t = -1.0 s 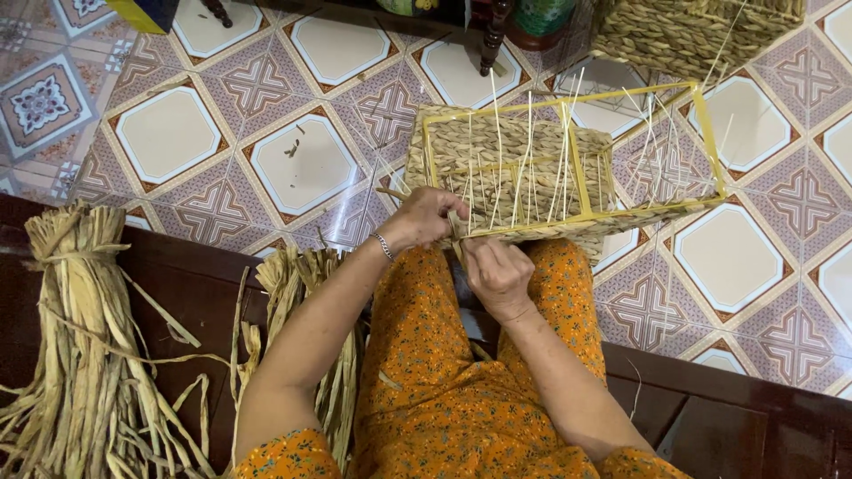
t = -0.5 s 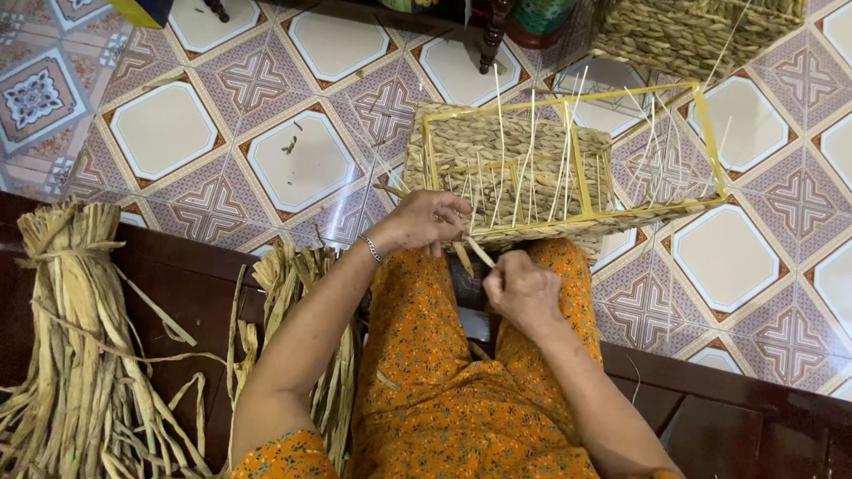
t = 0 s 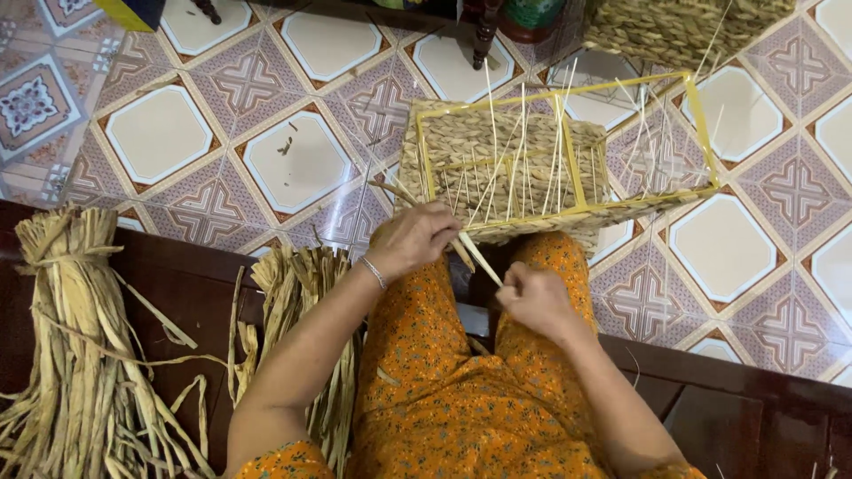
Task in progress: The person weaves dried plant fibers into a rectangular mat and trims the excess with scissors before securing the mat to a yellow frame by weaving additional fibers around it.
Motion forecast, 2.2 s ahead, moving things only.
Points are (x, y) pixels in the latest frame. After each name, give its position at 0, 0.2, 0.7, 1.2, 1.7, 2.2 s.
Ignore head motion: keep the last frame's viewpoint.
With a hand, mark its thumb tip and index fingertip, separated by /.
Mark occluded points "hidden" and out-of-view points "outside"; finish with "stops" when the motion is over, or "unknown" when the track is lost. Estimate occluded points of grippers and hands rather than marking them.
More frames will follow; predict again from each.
dried plant fiber strand: (481, 259) (491, 245) (458, 218) (426, 274) (461, 254) (461, 255)
left hand: (456, 241)/(457, 239) (464, 244)/(467, 230) (458, 216)/(454, 206) (456, 219)/(470, 208) (455, 218)/(471, 213) (464, 217)/(471, 214)
right hand: (510, 291)/(512, 292) (531, 254)/(524, 256) (472, 234)/(468, 222) (452, 244)/(447, 243) (483, 238)/(488, 243) (479, 237)/(483, 249)

